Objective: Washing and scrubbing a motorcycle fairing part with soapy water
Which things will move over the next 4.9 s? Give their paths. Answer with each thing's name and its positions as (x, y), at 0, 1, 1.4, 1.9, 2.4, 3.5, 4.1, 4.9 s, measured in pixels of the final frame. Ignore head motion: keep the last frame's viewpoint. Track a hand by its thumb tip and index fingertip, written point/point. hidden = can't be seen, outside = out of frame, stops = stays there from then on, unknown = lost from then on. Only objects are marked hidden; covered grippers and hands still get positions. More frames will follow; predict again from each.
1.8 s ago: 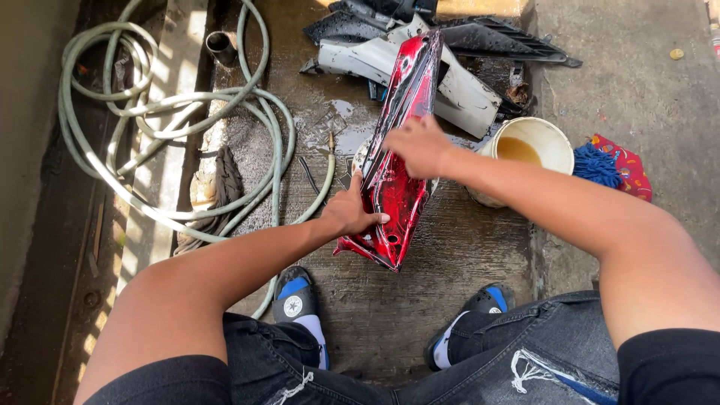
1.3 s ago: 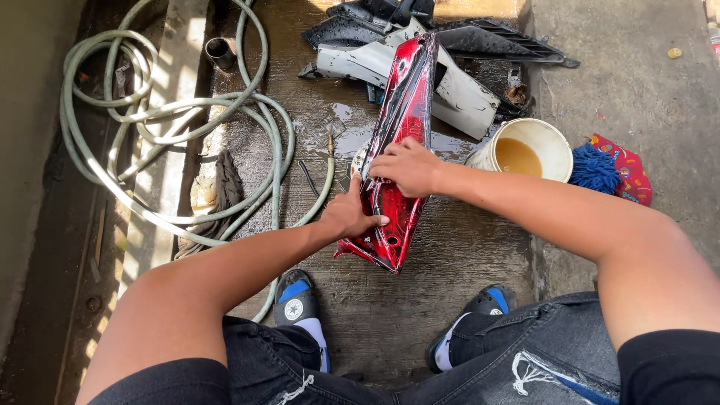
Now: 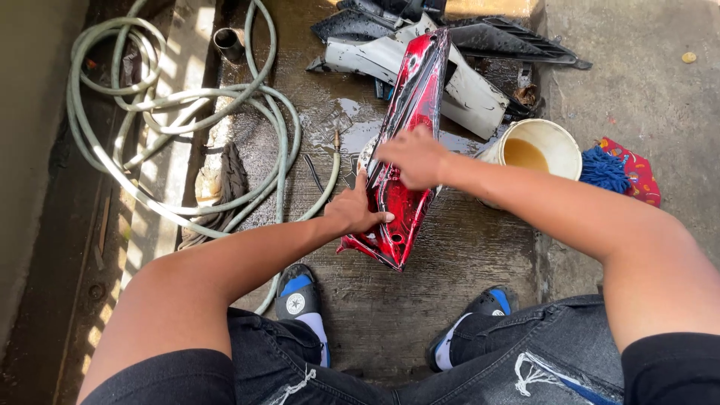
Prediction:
left hand: (394, 219)/(363, 174) (371, 213)/(370, 159) (366, 221)/(375, 168) stops
right hand: (411, 163)/(375, 158) (421, 189)/(385, 172) (422, 201)/(382, 192) (432, 251)/(390, 249) (441, 227)/(400, 223) (447, 186)/(411, 164) (421, 211)/(380, 204) (439, 166)/(401, 149)

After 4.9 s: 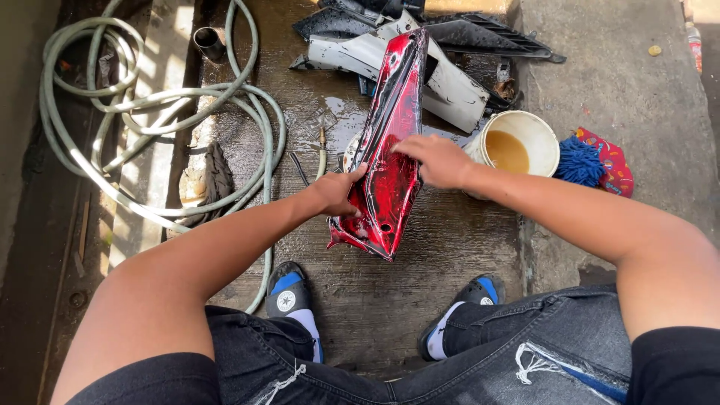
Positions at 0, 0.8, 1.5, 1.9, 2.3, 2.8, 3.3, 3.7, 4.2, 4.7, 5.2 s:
red motorcycle fairing panel: (389, 151) (391, 140) (402, 146) (390, 148) (375, 145) (376, 143) (394, 155) (393, 148) (382, 159) stops
small reddish-brown scrubbing pad: hidden (469, 121) (484, 95) (442, 165) (428, 174) (428, 174) (425, 186) (420, 196) (443, 153) hidden hidden
left hand: (362, 217)/(366, 169) (428, 156)/(387, 107) (418, 187)/(405, 123) (416, 176)/(393, 119) (394, 159)/(386, 122) (401, 157)/(393, 115) (401, 195)/(394, 128) (378, 196)/(415, 133) (376, 203)/(389, 141) (375, 194)/(375, 134) (379, 197)/(380, 136)
right hand: (430, 162)/(392, 147) (469, 122)/(458, 109) (488, 93)/(482, 70) (441, 157)/(453, 143) (420, 160)/(426, 156) (419, 163)/(425, 158) (423, 174)/(428, 171) (419, 177)/(423, 175) (434, 158)/(445, 141) (409, 166)/(391, 146) (437, 151)/(421, 133)

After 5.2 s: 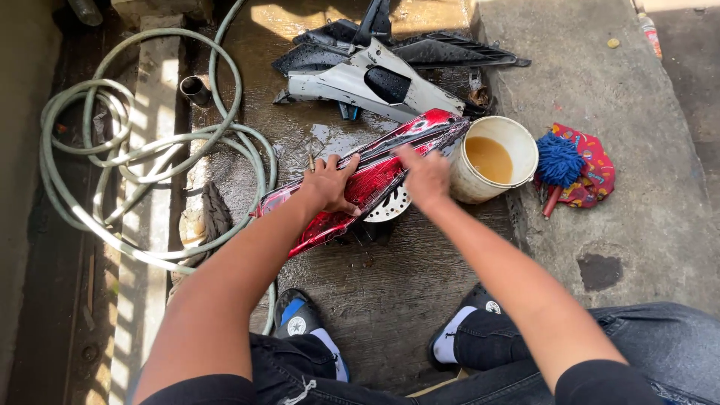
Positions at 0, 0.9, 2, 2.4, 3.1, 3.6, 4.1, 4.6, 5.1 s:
right hand: (414, 163)/(396, 148) (401, 173)/(385, 158) (390, 200)/(370, 188) (417, 168)/(400, 153) (423, 157)/(406, 143) (493, 157)/(491, 144) (467, 176)/(466, 167) (447, 139)/(428, 128) (445, 141)/(431, 136)

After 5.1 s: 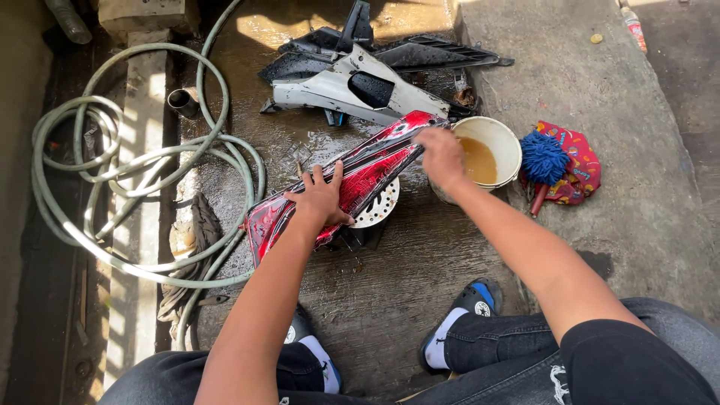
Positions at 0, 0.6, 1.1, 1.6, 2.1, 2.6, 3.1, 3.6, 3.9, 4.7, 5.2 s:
right hand: (429, 147)/(415, 142) (429, 151)/(412, 154) (427, 148)/(415, 141) (414, 155)/(402, 154) (393, 165)/(377, 168) (381, 176)/(364, 168) (384, 188)/(362, 178) (388, 183)/(369, 164) (374, 191)/(353, 175) (395, 187)/(376, 178) (405, 180)/(386, 170)

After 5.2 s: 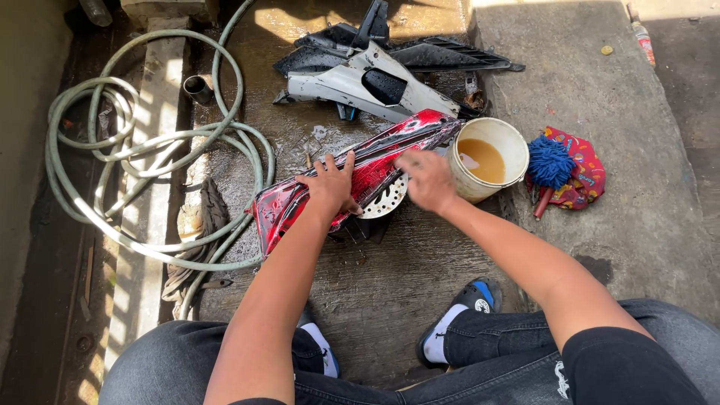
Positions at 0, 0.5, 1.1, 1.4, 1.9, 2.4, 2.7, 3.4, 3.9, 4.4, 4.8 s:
right hand: (415, 174)/(397, 163) (413, 175)/(391, 164) (445, 147)/(441, 125) (436, 153)/(421, 132) (428, 163)/(414, 142) (434, 157)/(419, 139) (420, 175)/(400, 161) (420, 162)/(407, 139) (403, 157)/(388, 139) (406, 133)/(393, 131) (402, 174)/(380, 160)

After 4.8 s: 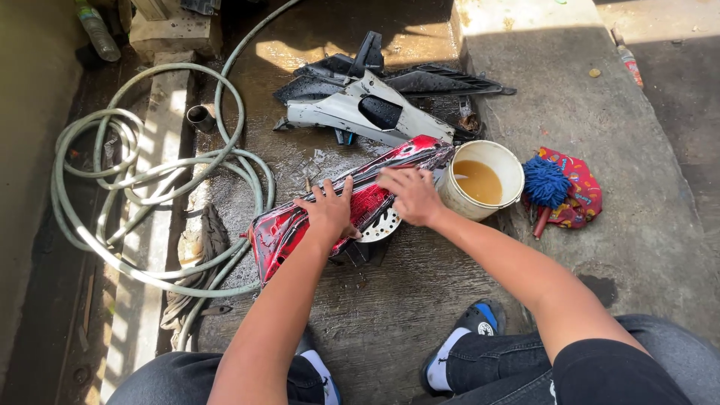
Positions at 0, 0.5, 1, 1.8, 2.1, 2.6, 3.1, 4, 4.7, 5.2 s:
left hand: (358, 237)/(347, 178) (359, 234)/(348, 176) (359, 234)/(349, 176) (358, 233)/(349, 176) (358, 233)/(348, 177) (361, 234)/(349, 176) (360, 235)/(349, 177) (358, 237)/(348, 178) (364, 239)/(355, 184) (343, 220)/(317, 204)
right hand: (399, 196)/(377, 183) (418, 177)/(409, 158) (422, 179)/(413, 160) (420, 187)/(416, 163) (426, 170)/(424, 147) (433, 159)/(437, 140) (419, 173)/(430, 151) (391, 199)/(385, 178) (387, 197)/(391, 173) (384, 194)/(392, 172)

